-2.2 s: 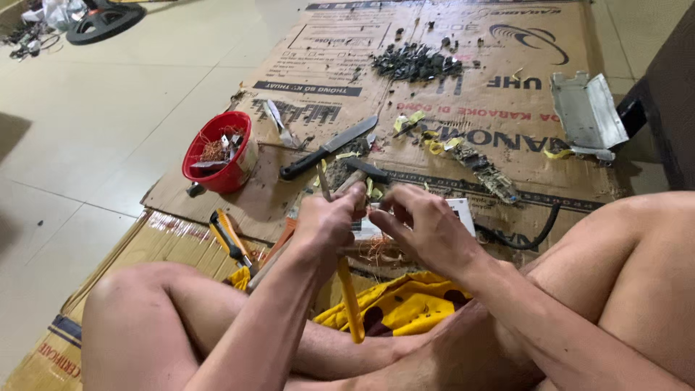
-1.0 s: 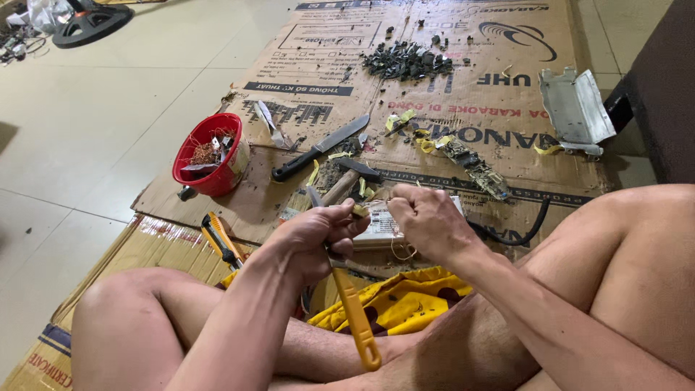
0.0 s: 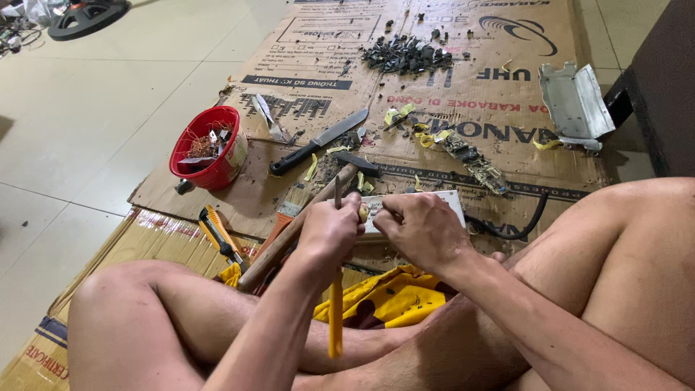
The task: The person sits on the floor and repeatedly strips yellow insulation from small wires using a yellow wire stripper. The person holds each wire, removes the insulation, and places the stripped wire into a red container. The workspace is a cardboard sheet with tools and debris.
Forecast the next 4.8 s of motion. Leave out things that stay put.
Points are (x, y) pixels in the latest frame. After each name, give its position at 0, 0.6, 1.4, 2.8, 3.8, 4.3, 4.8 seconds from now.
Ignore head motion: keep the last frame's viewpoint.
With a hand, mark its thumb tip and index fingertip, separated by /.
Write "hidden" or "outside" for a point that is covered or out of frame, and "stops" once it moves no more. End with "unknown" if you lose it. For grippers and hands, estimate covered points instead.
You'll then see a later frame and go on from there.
yellow-handled knife: (337, 272) (342, 283) (321, 285) (343, 265) hidden hidden (317, 279)
small yellow-taped copper wire coil: (363, 213) (354, 216) (356, 222) (372, 195) (370, 196) (365, 205) (363, 207)
left hand: (355, 198)/(365, 223) (346, 203)/(351, 220) (362, 203)/(359, 227) (367, 191)/(379, 189) (374, 191)/(373, 189) (363, 211)/(356, 216) (370, 205)/(366, 220)
right hand: (383, 208)/(389, 233) (377, 214)/(398, 237) (411, 179)/(420, 204) (382, 182)/(374, 206) (373, 205)/(369, 190) (366, 214)/(362, 200) (360, 218)/(348, 210)

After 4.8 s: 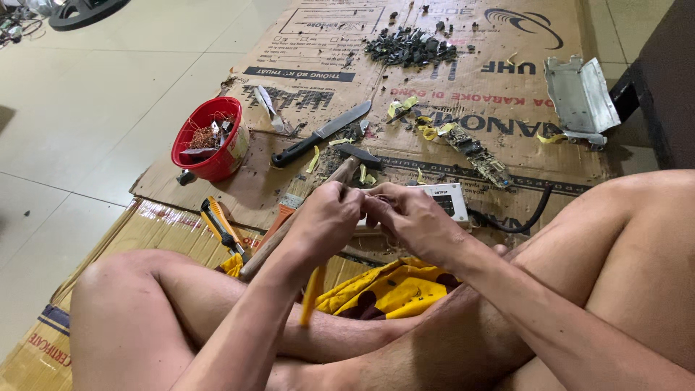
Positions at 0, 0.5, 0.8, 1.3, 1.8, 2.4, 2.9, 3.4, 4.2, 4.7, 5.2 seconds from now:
yellow-handled knife: (319, 269) (363, 263) (306, 288) (325, 280) (346, 272) (305, 258) (327, 290) (334, 287) (352, 279) (299, 251) (313, 269)
small yellow-taped copper wire coil: (366, 198) (383, 185) (387, 177) (388, 180) (389, 181) (381, 201) (397, 195) (387, 198) (380, 195) (358, 231) (391, 199)
left hand: (373, 196)/(369, 211) (361, 199)/(364, 205) (372, 183)/(347, 208) (384, 198)/(388, 184) (381, 185)/(394, 205) (325, 182)/(326, 201) (359, 215)/(367, 229) (375, 206)/(379, 221) (370, 199)/(374, 207) (315, 180)/(328, 195) (384, 202)/(379, 202)
right hand: (363, 209)/(350, 201) (385, 182)/(381, 187) (394, 175)/(381, 168) (390, 184)/(378, 166) (390, 190)/(381, 171) (368, 206)/(367, 221) (388, 199)/(387, 201) (380, 195)/(369, 194) (383, 189)/(377, 183) (358, 225)/(355, 220) (401, 190)/(387, 194)

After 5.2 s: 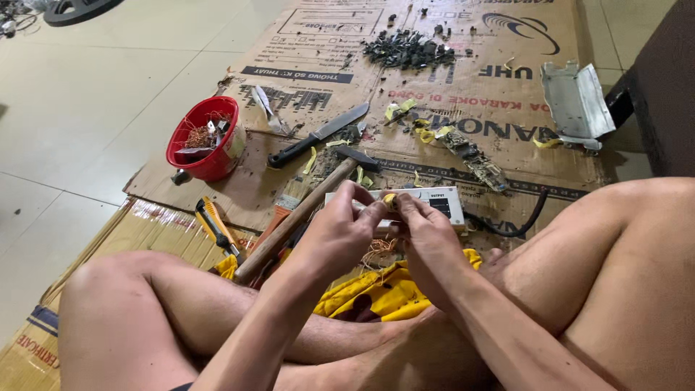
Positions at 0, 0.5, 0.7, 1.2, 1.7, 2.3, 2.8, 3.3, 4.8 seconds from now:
yellow-handled knife: (309, 271) (327, 293) (327, 292) (336, 295) (312, 277) (330, 285) (343, 277) (287, 259) (338, 282)
small yellow-taped copper wire coil: (389, 201) (387, 202) (381, 206) (377, 206) (378, 203) (370, 212) (376, 202) (369, 219) (383, 205)
left hand: (382, 204)/(376, 204) (378, 209)/(378, 216) (376, 213)/(370, 220) (376, 212)/(373, 221) (377, 201)/(368, 203) (369, 206)/(369, 224) (377, 196)/(382, 215) (368, 219)/(361, 220) (375, 208)/(371, 216)
right hand: (399, 192)/(385, 196) (391, 200)/(377, 193) (386, 205)/(376, 194) (378, 202)/(363, 195) (379, 199)/(372, 194) (373, 207)/(368, 208) (371, 199)/(365, 203) (359, 229)/(372, 224) (395, 198)/(392, 198)

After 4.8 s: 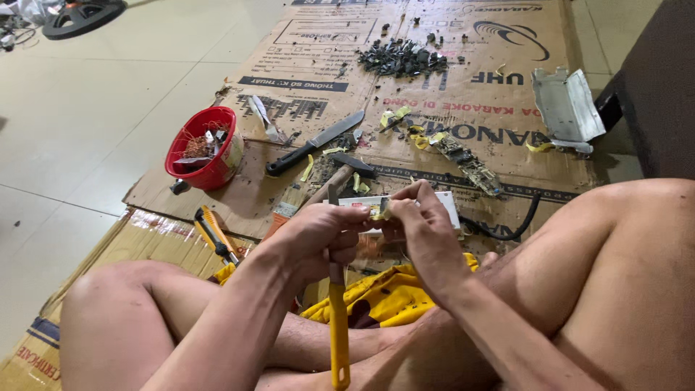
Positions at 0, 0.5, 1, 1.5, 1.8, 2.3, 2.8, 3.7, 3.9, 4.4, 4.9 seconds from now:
yellow-handled knife: (337, 288) (316, 262) (312, 284) (309, 305) (307, 318) (344, 290) (350, 292) (303, 288) (330, 298) (348, 301) (320, 272)
small yellow-taped copper wire coil: (380, 212) (385, 201) (385, 200) (383, 205) (382, 209) (390, 209) (390, 207) (386, 206) (393, 207) (391, 208) (372, 234)
curled scrap of yellow tape: hidden (357, 188) (364, 187) (371, 185) stops
left hand: (373, 215)/(368, 223) (345, 186)/(345, 196) (376, 189)/(346, 206) (373, 207)/(372, 233) (357, 196)/(364, 224) (379, 218)/(388, 233) (381, 219)/(392, 236) (345, 209)/(352, 226) (377, 217)/(383, 235) (383, 218)/(396, 238) (325, 196)/(333, 211)
right hand: (392, 205)/(389, 204) (391, 203)/(375, 191) (390, 204)/(388, 186) (388, 204)/(388, 192) (387, 208)/(381, 194) (391, 212)/(384, 204) (396, 200)/(390, 199) (385, 207)/(376, 208) (397, 204)/(383, 191) (398, 204)/(391, 206) (372, 231)/(369, 232)

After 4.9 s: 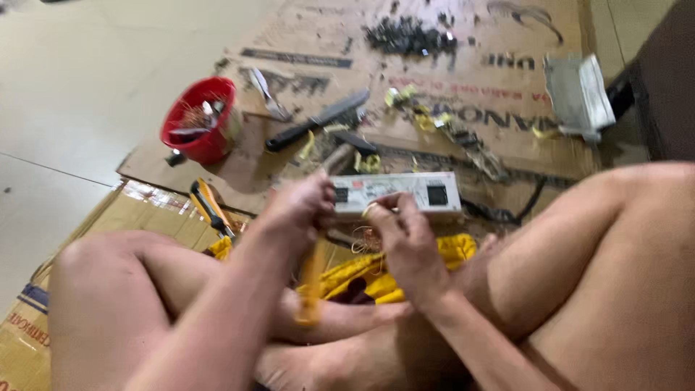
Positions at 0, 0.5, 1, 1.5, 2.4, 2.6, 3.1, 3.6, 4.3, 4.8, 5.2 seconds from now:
yellow-handled knife: (316, 250) (337, 279) (363, 283) (383, 282) (276, 308) (249, 315) hidden hidden (342, 210) (337, 246) (342, 252)
small yellow-taped copper wire coil: (371, 212) (391, 192) (401, 198) (399, 199) (396, 190) (395, 191) (395, 192) (389, 195) (400, 179) (392, 182) (391, 185)
left hand: (324, 172)/(331, 187) (373, 193)/(383, 216) (393, 203)/(404, 221) (393, 200)/(400, 220) (375, 194)/(376, 220) (377, 194)/(383, 193) (384, 195)/(392, 182) (378, 203)/(389, 192) (363, 176)/(360, 185) (396, 192)/(393, 193) (394, 196)/(397, 200)
right hand: (372, 208)/(368, 209) (402, 192)/(394, 188) (414, 204)/(396, 196) (407, 196)/(404, 199) (407, 184)/(402, 189) (408, 180)/(405, 190) (406, 183)/(398, 186) (396, 191)/(386, 191) (390, 181)/(396, 171) (404, 184)/(392, 179) (402, 178)/(390, 184)

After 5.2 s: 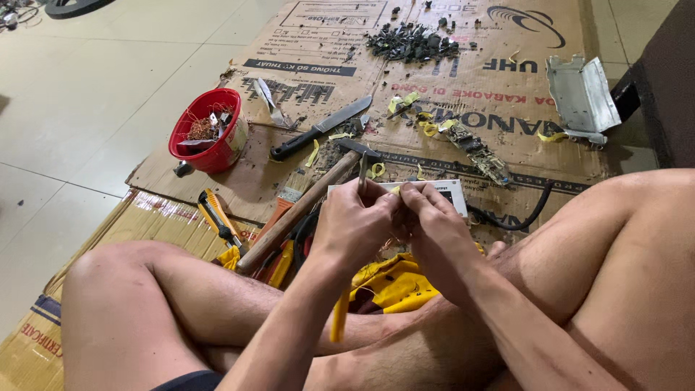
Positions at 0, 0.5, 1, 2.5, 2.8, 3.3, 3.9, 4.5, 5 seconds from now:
yellow-handled knife: (349, 261) (360, 263) (366, 261) (329, 271) (325, 271) (321, 284) (321, 284) hidden hidden
small yellow-taped copper wire coil: (396, 192) (395, 192) (403, 188) (390, 188) (388, 190) (405, 191) (400, 190) (406, 171) (407, 176)
yellow and black utility knife: (217, 217) (217, 217) (217, 217) (217, 217) (217, 217) (217, 217) (249, 238) (312, 277) (334, 279)
left hand: (399, 204)/(402, 207) (399, 196)/(407, 213) (392, 193)/(391, 206) (372, 191)/(381, 211) (376, 195)/(382, 215) (319, 214)/(325, 225) (228, 229)/(231, 213) (378, 186)/(379, 222) (391, 183)/(394, 211)
right hand: (406, 185)/(395, 191) (407, 172)/(400, 182) (436, 164)/(422, 173) (385, 188)/(377, 178) (378, 190)/(366, 186) (403, 190)/(390, 192) (407, 189)/(398, 193) (412, 170)/(404, 167) (417, 183)/(406, 170)

